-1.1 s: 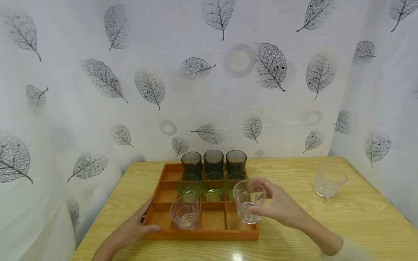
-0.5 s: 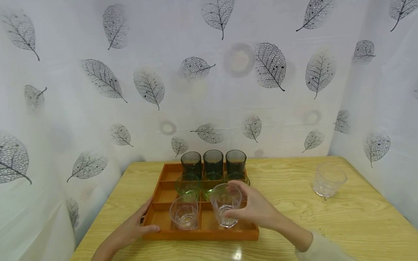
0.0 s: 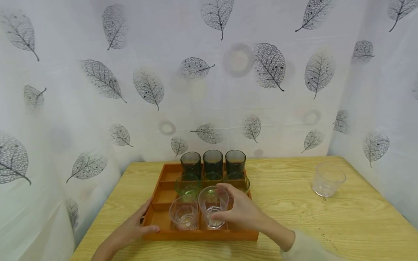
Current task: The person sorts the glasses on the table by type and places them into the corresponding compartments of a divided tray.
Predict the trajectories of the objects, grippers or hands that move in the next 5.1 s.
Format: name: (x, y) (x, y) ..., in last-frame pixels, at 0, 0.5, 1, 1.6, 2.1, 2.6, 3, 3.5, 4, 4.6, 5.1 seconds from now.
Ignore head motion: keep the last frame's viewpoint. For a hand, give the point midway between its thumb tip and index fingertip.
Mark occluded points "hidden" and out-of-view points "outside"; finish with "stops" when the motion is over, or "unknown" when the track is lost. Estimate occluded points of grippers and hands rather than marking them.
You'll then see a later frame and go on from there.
right hand: (213, 201) (212, 205) (213, 208) (229, 199) (248, 191) (273, 180) (295, 174) (328, 169) (349, 170) (340, 171) (333, 173)

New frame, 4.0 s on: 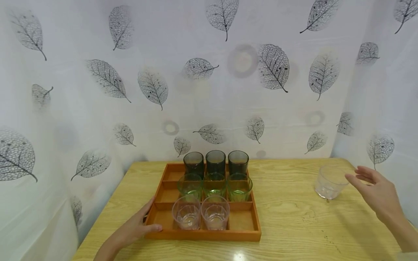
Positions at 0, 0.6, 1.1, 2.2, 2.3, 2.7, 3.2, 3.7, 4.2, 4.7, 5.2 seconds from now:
clear glass: (331, 183) (331, 183) (330, 183) (329, 183) (328, 183) (319, 184) (302, 190) (283, 195) (268, 199) (253, 202) (246, 207)
right hand: (353, 172) (344, 173) (337, 175) (333, 174) (330, 175) (320, 176) (302, 180) (282, 186) (266, 192) (251, 196) (244, 201)

